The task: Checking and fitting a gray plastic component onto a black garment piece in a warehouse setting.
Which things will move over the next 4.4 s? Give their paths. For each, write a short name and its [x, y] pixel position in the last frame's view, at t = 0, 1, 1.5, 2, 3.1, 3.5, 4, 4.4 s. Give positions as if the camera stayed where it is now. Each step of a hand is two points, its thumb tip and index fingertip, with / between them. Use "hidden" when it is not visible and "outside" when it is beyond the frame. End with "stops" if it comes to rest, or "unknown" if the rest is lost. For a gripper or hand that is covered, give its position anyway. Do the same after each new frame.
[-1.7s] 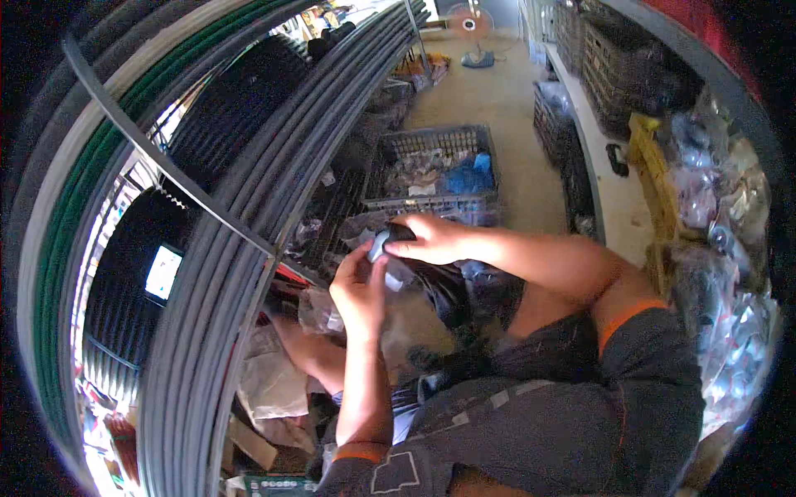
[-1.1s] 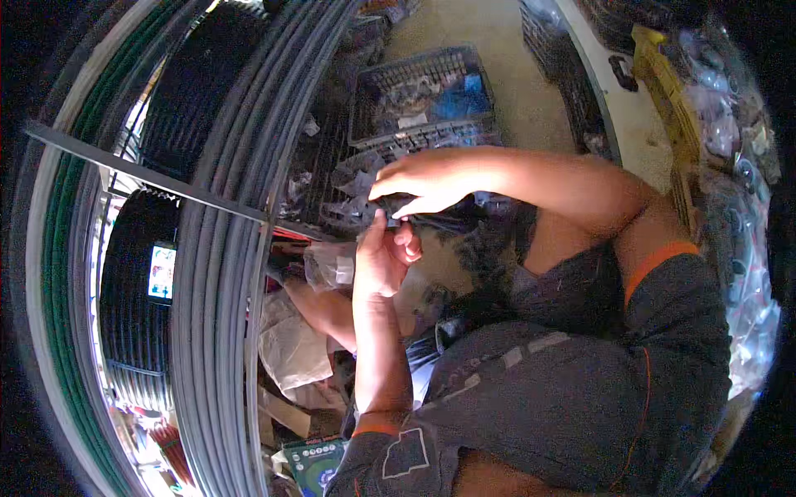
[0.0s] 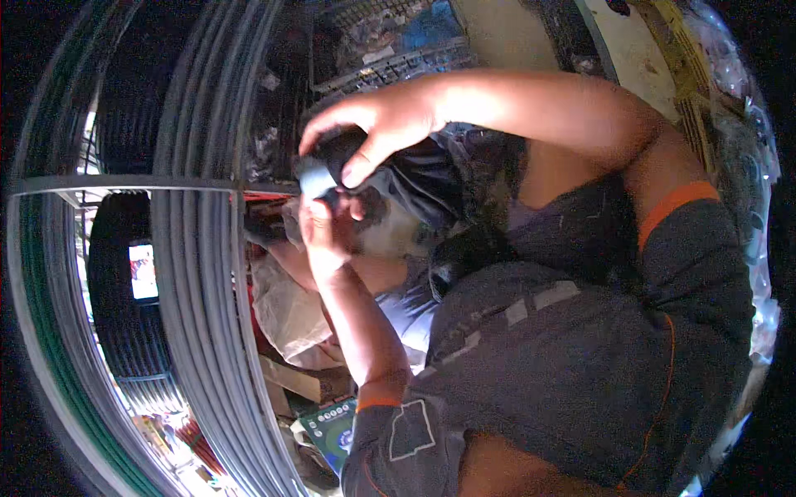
black garment cloth: [404, 174] [355, 18] outside [463, 7] [371, 127] [328, 154] [374, 154] [392, 133]
gray plastic pipe fitting: hidden hidden hidden hidden hidden hidden [323, 172] [355, 179]
left hand: [312, 205]/[327, 170] [374, 170]/[369, 172] [465, 190]/[454, 169] [468, 184]/[446, 167] [312, 151]/[334, 123] [305, 150]/[304, 133] [334, 180]/[332, 149] [380, 165]/[377, 155]
right hand: [352, 187]/[309, 161] outside outside [421, 3]/outside [395, 80]/[386, 81] [379, 175]/[297, 137] [361, 130]/[369, 102] [335, 92]/[370, 78]

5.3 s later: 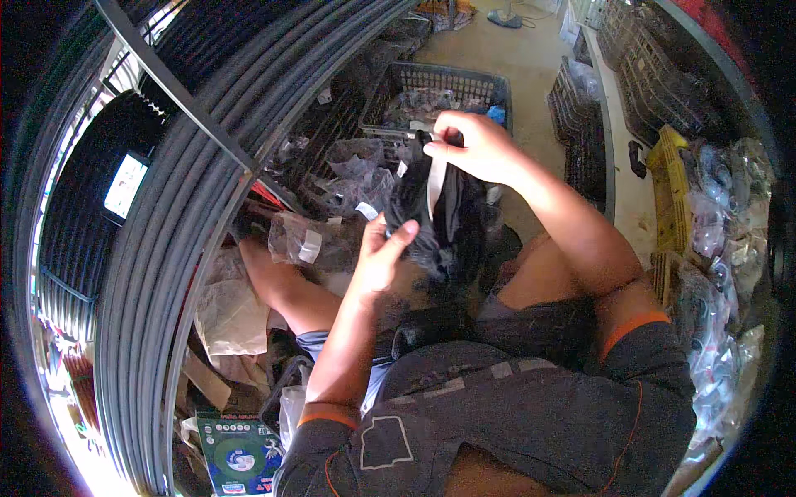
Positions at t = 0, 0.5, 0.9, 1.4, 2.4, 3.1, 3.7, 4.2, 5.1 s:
black garment cloth: [442, 211] [406, 235] [406, 226] [417, 225] [411, 225] [447, 273] [428, 223] [448, 257] [430, 237]
gray plastic pipe fitting: hidden hidden [378, 192] [386, 199] [387, 196] [412, 213] [408, 191] [414, 205] [348, 176]
left hand: [414, 225]/[419, 209] [376, 199]/[375, 197] [386, 184]/[369, 186] [398, 197]/[384, 185] [373, 193]/[397, 215] [400, 193]/[403, 202] [398, 180]/[402, 206] [405, 191]/[395, 198] [337, 183]/[351, 171]
right hand: [426, 153]/[436, 139] [416, 221]/[399, 197] [419, 224]/[399, 192] [417, 222]/[403, 195] [408, 202]/[396, 184] [415, 247]/[416, 237] [429, 200]/[424, 186] [423, 243]/[415, 235] [406, 210]/[394, 172]

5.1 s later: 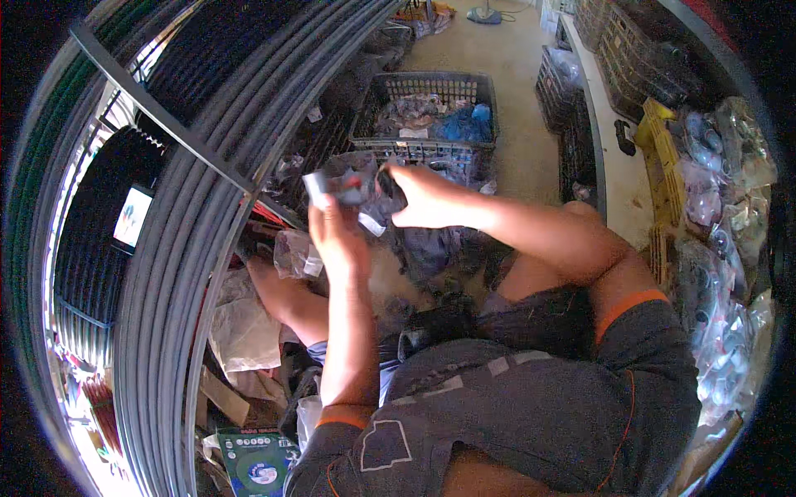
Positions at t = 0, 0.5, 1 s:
black garment cloth: [420, 239] [434, 207] [410, 180]
gray plastic pipe fitting: [336, 189] [354, 208] [332, 217]
left hand: [326, 196]/[339, 184] [360, 198]/[367, 209] [335, 208]/[347, 216]
right hand: [395, 215]/[380, 180] [408, 158]/[413, 123] [419, 146]/[414, 150]

